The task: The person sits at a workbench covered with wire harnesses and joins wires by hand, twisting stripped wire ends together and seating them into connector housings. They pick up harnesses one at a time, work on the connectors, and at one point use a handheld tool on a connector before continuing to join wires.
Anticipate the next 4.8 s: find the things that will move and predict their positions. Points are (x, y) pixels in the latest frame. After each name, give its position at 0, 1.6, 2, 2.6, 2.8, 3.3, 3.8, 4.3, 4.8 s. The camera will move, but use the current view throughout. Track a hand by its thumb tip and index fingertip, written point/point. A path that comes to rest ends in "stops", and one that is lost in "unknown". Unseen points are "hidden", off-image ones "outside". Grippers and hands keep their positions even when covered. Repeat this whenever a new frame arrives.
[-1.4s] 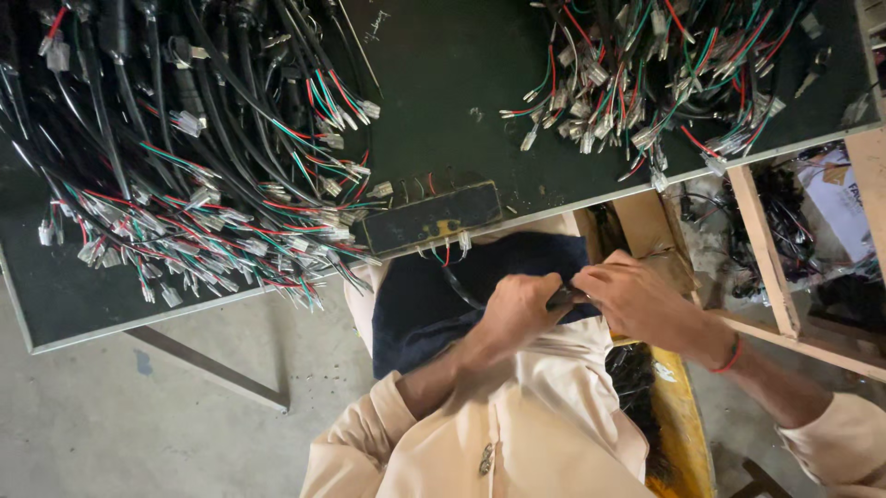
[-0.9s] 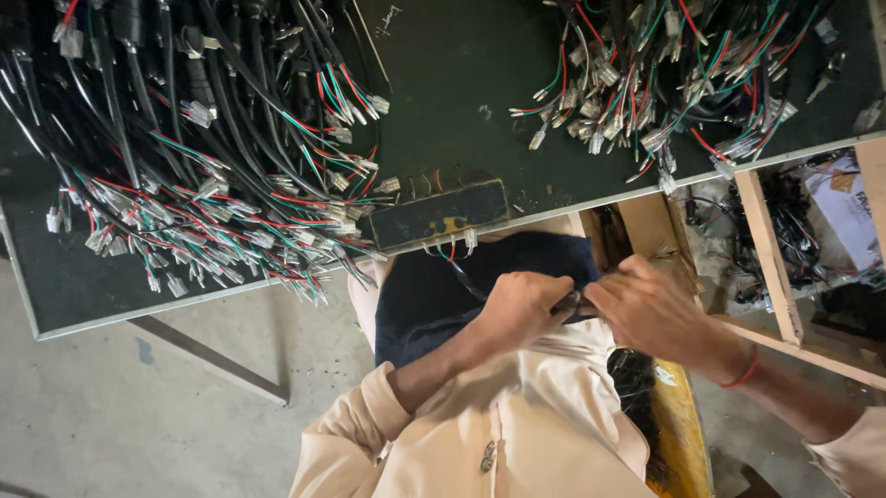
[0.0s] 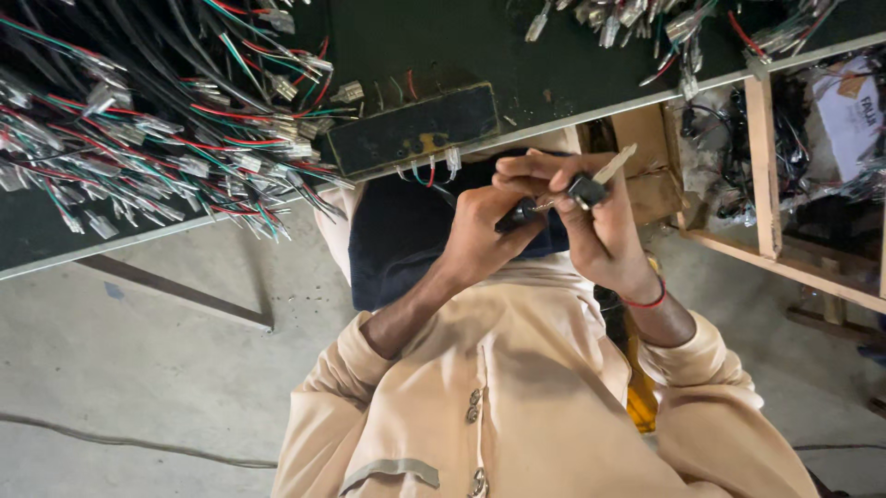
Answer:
black key-switch wire harness: hidden hidden outside (560, 236) (531, 234) (520, 194) (489, 205) (442, 189) (473, 220)
left hand: (536, 225)/(540, 201) (463, 255)/(481, 224) (443, 257)/(457, 217) (505, 232)/(534, 200) (512, 254)/(525, 226) (489, 201)/(495, 202) (472, 209)/(475, 214) (435, 196)/(441, 204) (464, 226)/(470, 223)

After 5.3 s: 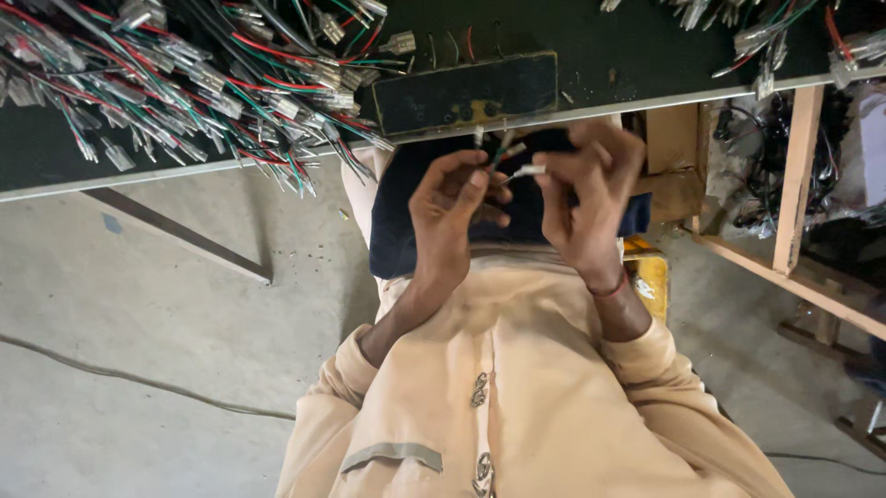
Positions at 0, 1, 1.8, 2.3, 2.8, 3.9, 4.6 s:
black key-switch wire harness: (496, 166) (482, 191) (478, 211) (477, 214) (484, 204) stops
left hand: (480, 175)/(482, 158) (475, 181)/(470, 175) (462, 166)/(462, 155) (455, 164)/(453, 161) (474, 147)/(472, 148) (475, 140)/(463, 141) (455, 150)/(454, 158)
right hand: (555, 169)/(552, 164) (533, 181)/(515, 165) (497, 136)/(485, 144) (499, 134)/(485, 143) (506, 123)/(497, 135) (488, 165)/(474, 155) (491, 144)/(478, 151)

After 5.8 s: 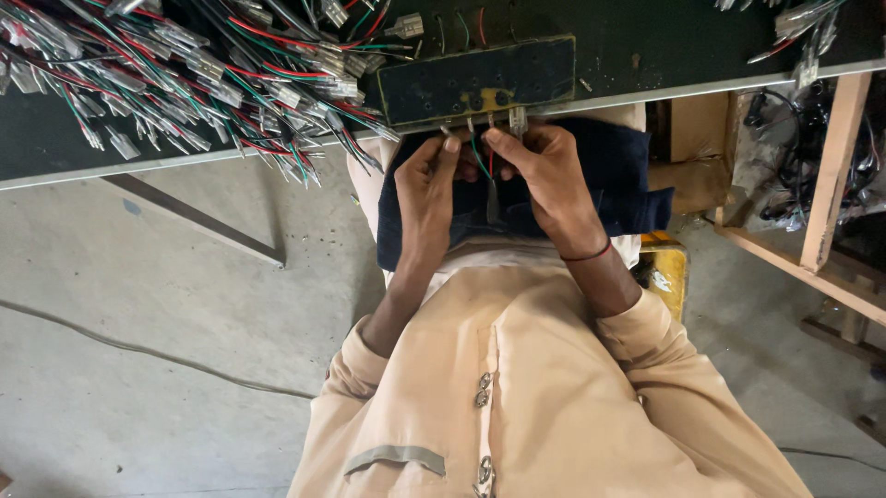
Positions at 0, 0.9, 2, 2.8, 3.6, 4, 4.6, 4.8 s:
black key-switch wire harness: (493, 205) (492, 203) (478, 199) (541, 191) (544, 200) (551, 185) (614, 185) (614, 184)
left hand: (458, 140)/(473, 143) (459, 143)/(461, 149) (452, 135)/(456, 145) (443, 136)/(447, 144) (499, 142)/(494, 130) (509, 129)/(502, 120) (506, 164)/(500, 111) (513, 181)/(488, 100)
right hand: (492, 136)/(487, 141) (493, 132)/(487, 134) (511, 161)/(481, 142) (627, 195)/(628, 174) (597, 214)/(609, 191) (596, 205)/(613, 170) (523, 136)/(511, 153) (513, 134)/(508, 158)

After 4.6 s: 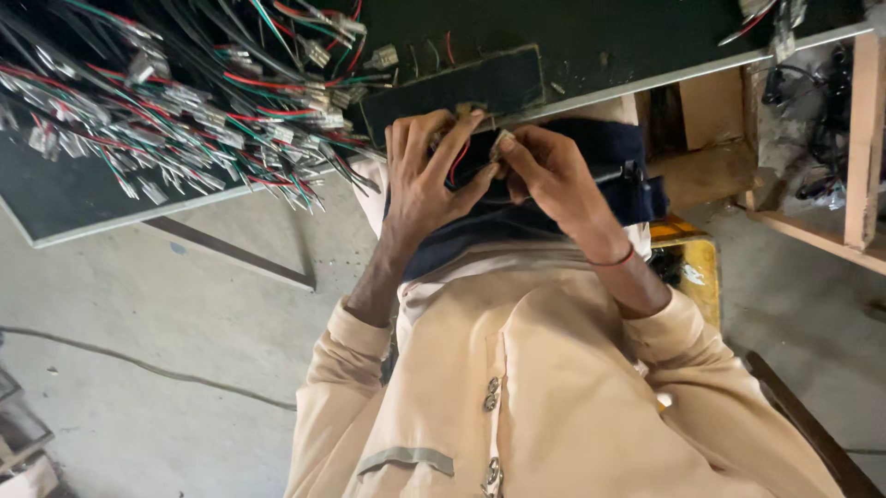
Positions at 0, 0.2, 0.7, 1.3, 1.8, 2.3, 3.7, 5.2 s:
black key-switch wire harness: (598, 176) (599, 174) (598, 167) (517, 185) (521, 187) (541, 195) (534, 169) (574, 172)
left hand: (490, 168)/(474, 119) (500, 183)/(462, 110) (499, 185)/(463, 110) (498, 171)/(462, 106) (497, 163)/(462, 111) (500, 172)/(464, 120) (650, 194)/(654, 160) (638, 195)/(635, 161)
right hand: (504, 139)/(496, 157) (496, 138)/(496, 162) (494, 139)/(500, 162) (503, 135)/(492, 143) (524, 140)/(513, 136) (589, 196)/(588, 163) (713, 200)/(720, 175) (691, 180)/(693, 185)

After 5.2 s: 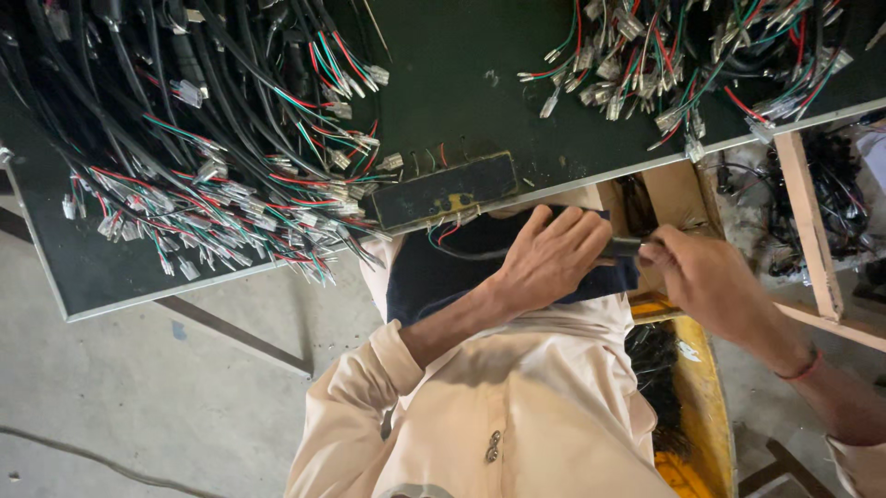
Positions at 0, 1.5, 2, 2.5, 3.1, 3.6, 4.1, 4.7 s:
black key-switch wire harness: (554, 249) (518, 252) (511, 247) (512, 242) (506, 286) (494, 305) (471, 307) (466, 303)
left hand: (608, 266)/(601, 238) (605, 256)/(608, 239) (593, 252)/(596, 235) (590, 251)/(594, 236) (587, 316)/(584, 304) (566, 357)/(553, 347) (544, 371)/(529, 359) (537, 367)/(518, 359)
right hand: (653, 254)/(658, 258) (647, 260)/(660, 276) (638, 265)/(653, 272) (630, 262)/(638, 270) (549, 239)/(538, 229) (490, 226)/(492, 227) (477, 228)/(481, 224) (477, 223)/(475, 221)

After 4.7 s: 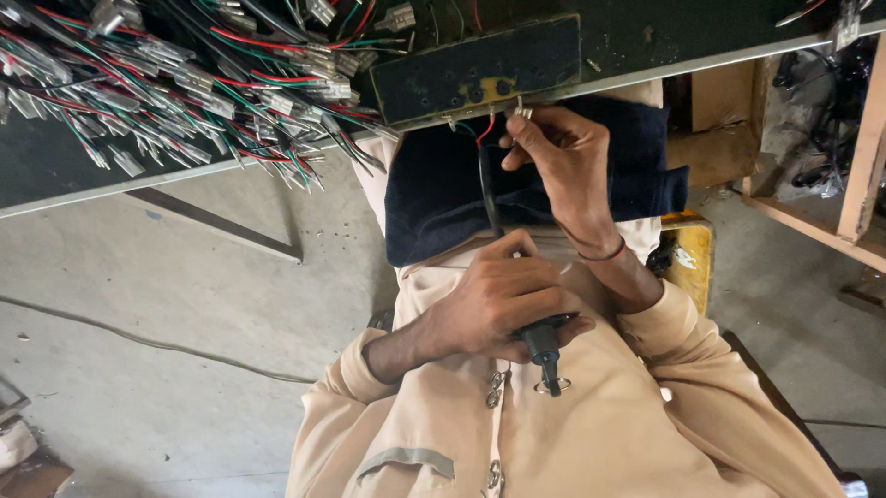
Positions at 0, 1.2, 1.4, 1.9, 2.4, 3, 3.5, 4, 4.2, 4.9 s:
left hand: (586, 323)/(566, 314) (581, 321)/(563, 310) (578, 325)/(563, 309) (583, 326)/(567, 311) (588, 352)/(575, 318) (587, 373)/(571, 335) (588, 364)/(572, 328) (587, 366)/(572, 327) (586, 366)/(571, 328) (588, 356)/(573, 318)
right hand: (516, 122)/(511, 117) (531, 112)/(517, 113) (533, 110)/(519, 110) (534, 107)/(521, 112) (552, 103)/(534, 126) (495, 125)/(483, 126) (504, 119)/(482, 122) (504, 120)/(486, 119) (503, 129)/(492, 120) (492, 129)/(487, 127)

